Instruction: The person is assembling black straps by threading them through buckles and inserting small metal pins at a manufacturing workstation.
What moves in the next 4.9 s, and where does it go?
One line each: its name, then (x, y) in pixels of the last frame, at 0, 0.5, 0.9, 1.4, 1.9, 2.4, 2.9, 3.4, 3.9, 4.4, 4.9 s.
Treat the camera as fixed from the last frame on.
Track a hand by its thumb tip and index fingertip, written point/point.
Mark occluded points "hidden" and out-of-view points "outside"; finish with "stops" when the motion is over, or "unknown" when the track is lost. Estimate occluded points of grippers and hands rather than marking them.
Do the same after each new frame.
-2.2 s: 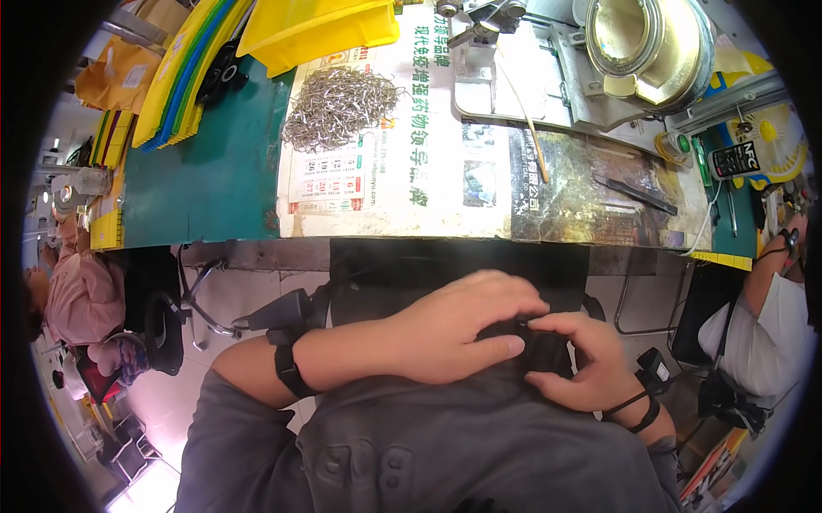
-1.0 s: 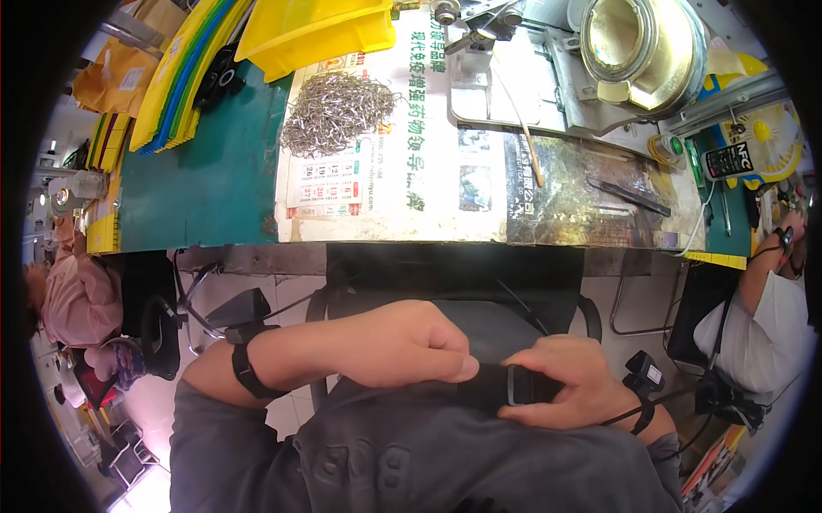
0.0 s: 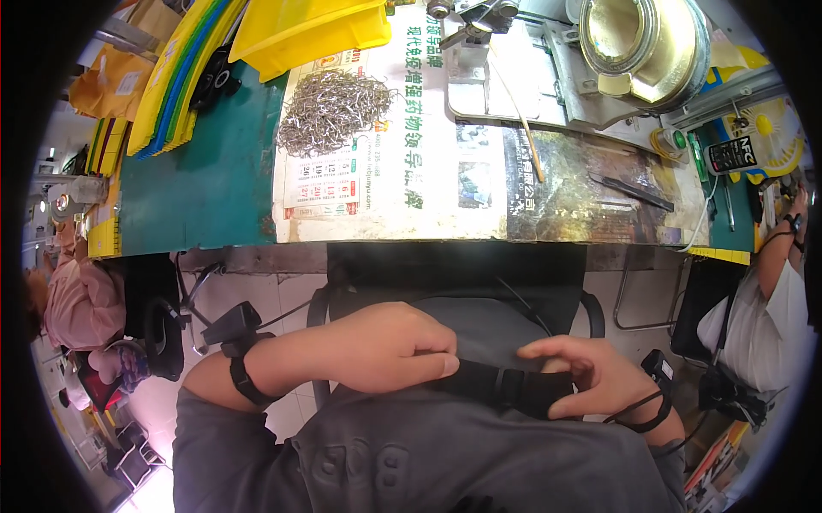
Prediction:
black strap with buckle: (511, 387) (536, 372) (531, 367) (529, 378) (540, 371) (537, 369) (530, 385) (532, 383) (535, 379) (528, 378) (519, 371)
left hand: (448, 365)/(432, 368) (496, 392)/(509, 356) (504, 370)/(502, 343) (498, 372)/(489, 358) (516, 376)/(514, 356) (512, 376)/(507, 351) (508, 378)/(484, 377) (496, 373)/(466, 371) (491, 367)/(466, 365) (478, 366)/(489, 339) (455, 371)/(459, 354)
right hand: (546, 411)/(525, 367) (557, 394)/(533, 357) (519, 396)/(525, 348) (522, 401)/(530, 353) (528, 399)/(541, 346) (525, 398)/(537, 346) (518, 410)/(524, 361) (521, 408)/(529, 360) (525, 410)/(528, 359) (545, 422)/(527, 351) (564, 373)/(558, 337)

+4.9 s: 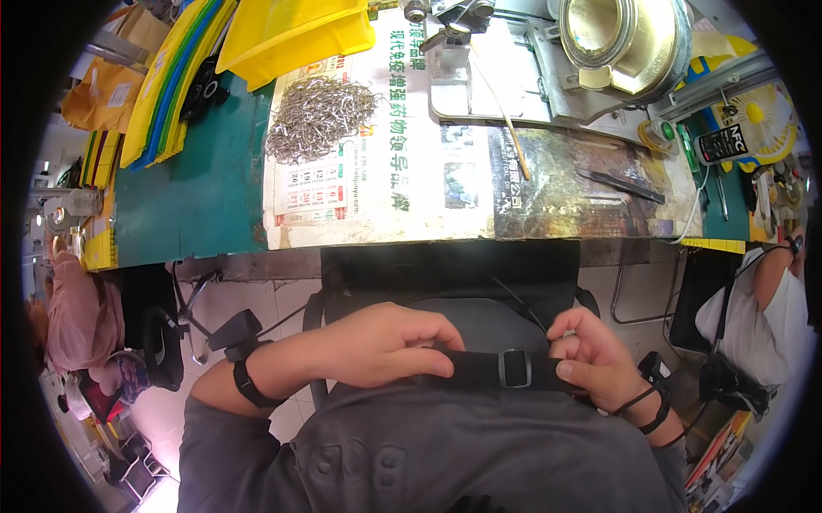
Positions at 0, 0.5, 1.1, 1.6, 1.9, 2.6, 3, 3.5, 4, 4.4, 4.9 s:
black strap with buckle: (514, 369) (494, 372) (510, 361) (515, 359) (513, 367) (519, 361) (524, 366) (520, 372) (523, 369) (520, 363) (515, 359)
left hand: (450, 371)/(453, 353) (425, 376)/(433, 354) (484, 379)/(489, 337) (491, 358)/(480, 339) (476, 349)/(469, 347) (503, 378)/(499, 346) (511, 392)/(529, 345) (503, 392)/(524, 351) (510, 394)/(525, 346) (505, 391)/(513, 337) (445, 373)/(468, 329)
right hand: (559, 369)/(552, 334) (537, 372)/(530, 344) (533, 369)/(521, 339) (508, 390)/(517, 338) (509, 396)/(518, 347) (513, 389)/(514, 326) (538, 369)/(536, 327) (551, 386)/(554, 346) (536, 366)/(535, 365) (530, 370)/(529, 348) (531, 372)/(512, 337)

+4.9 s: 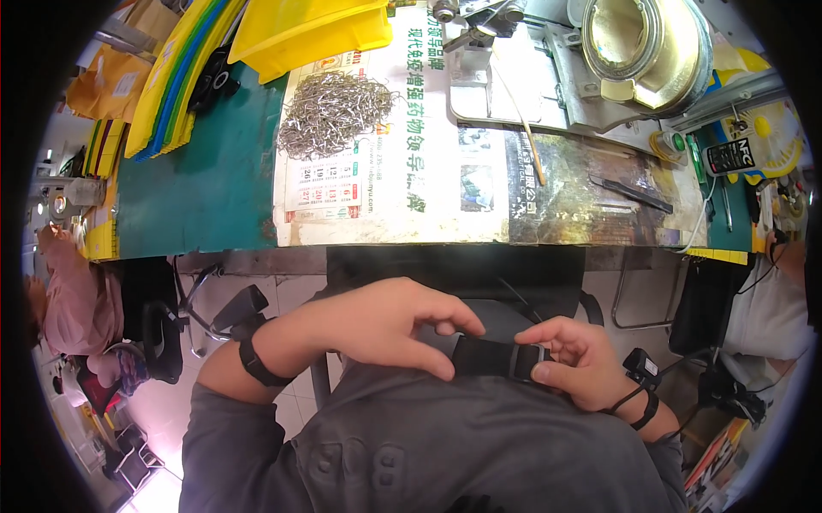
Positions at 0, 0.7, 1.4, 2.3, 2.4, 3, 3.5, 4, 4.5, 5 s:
black strap with buckle: (521, 362) (508, 369) (496, 322) (431, 399) (435, 403) (446, 413) (452, 420) (448, 438) (486, 458) (486, 458)
left hand: (453, 375)/(476, 331) (442, 346)/(433, 345) outside outside outside outside outside outside (363, 510)/outside (406, 337)/(410, 312)
right hand: (537, 375)/(519, 340) (536, 395)/(519, 346) (513, 346)/(489, 292) (451, 399)/(401, 381) (452, 404)/(403, 385) (467, 418)/(405, 395) (476, 437)/(415, 409) (475, 464)/(411, 432) (485, 452)/(415, 380) (572, 458)/(565, 452)

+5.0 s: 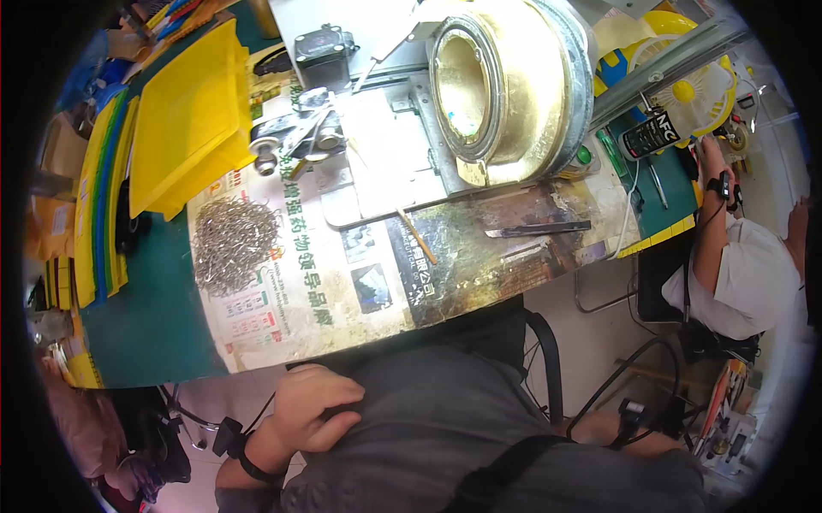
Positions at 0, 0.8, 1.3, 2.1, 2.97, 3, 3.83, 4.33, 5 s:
black strap with buckle: (495, 477) (495, 477) (495, 477) (521, 451) (482, 463) (481, 461) (523, 484) stops
left hand: (360, 420)/(357, 400) (330, 403)/(331, 385) (331, 402)/(333, 383) outside outside outside (425, 501)/(457, 468) outside (293, 489)/(297, 480)
right hand: (567, 457)/(559, 453) (579, 465)/(569, 456) (590, 459)/(582, 452) (571, 381)/(576, 387) (568, 420)/(556, 421) (565, 418)/(554, 417) (584, 350)/(577, 337) (615, 466)/(595, 442) (590, 470)/(588, 463)

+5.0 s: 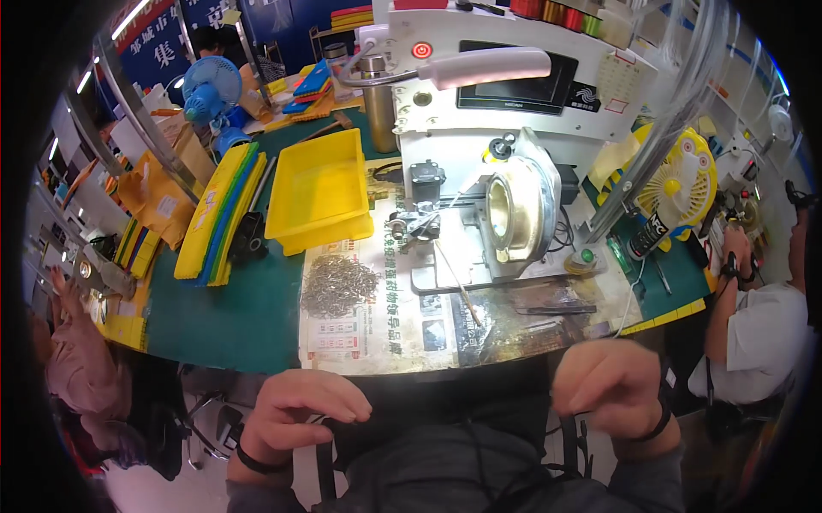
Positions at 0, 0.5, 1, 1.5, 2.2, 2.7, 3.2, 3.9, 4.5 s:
black strap with buckle: (516, 494) outside outside outside outside (518, 511) (524, 504) (529, 490) (529, 490)
left hand: (332, 436)/(346, 417) (456, 466)/(482, 444) (444, 463)/(434, 451) (431, 467)/(422, 452) outside/(488, 508) outside/(586, 493) (474, 481)/(496, 458) (436, 456)/(444, 447) (422, 424)/(432, 407)
right hand: (577, 426)/(567, 397) outside/(506, 485) (608, 489)/(581, 494) (658, 466)/(652, 462) (622, 353)/(622, 354) (637, 438)/(620, 436) (578, 499)/(582, 486) (602, 431)/(595, 418) (578, 317)/(586, 313)

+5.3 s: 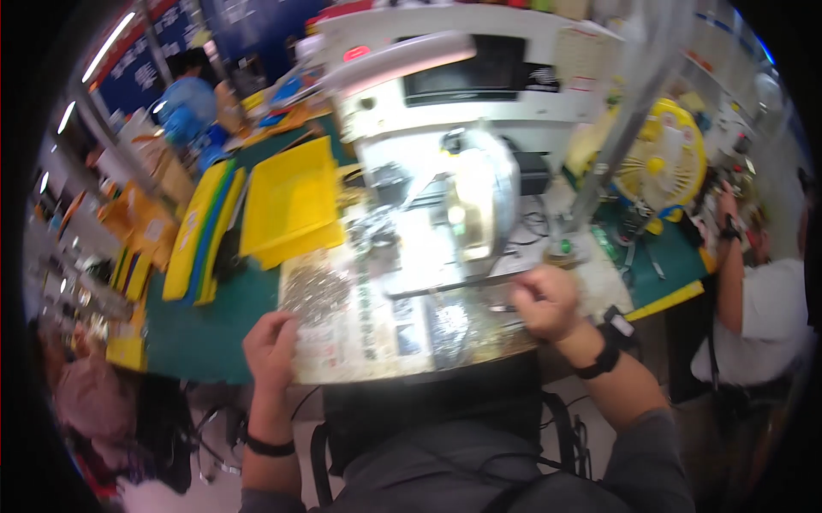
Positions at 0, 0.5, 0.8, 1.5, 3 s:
right hand: (519, 285)/(522, 286) (512, 281)/(519, 283) (617, 198)/(617, 201) (643, 153)/(634, 153) outside

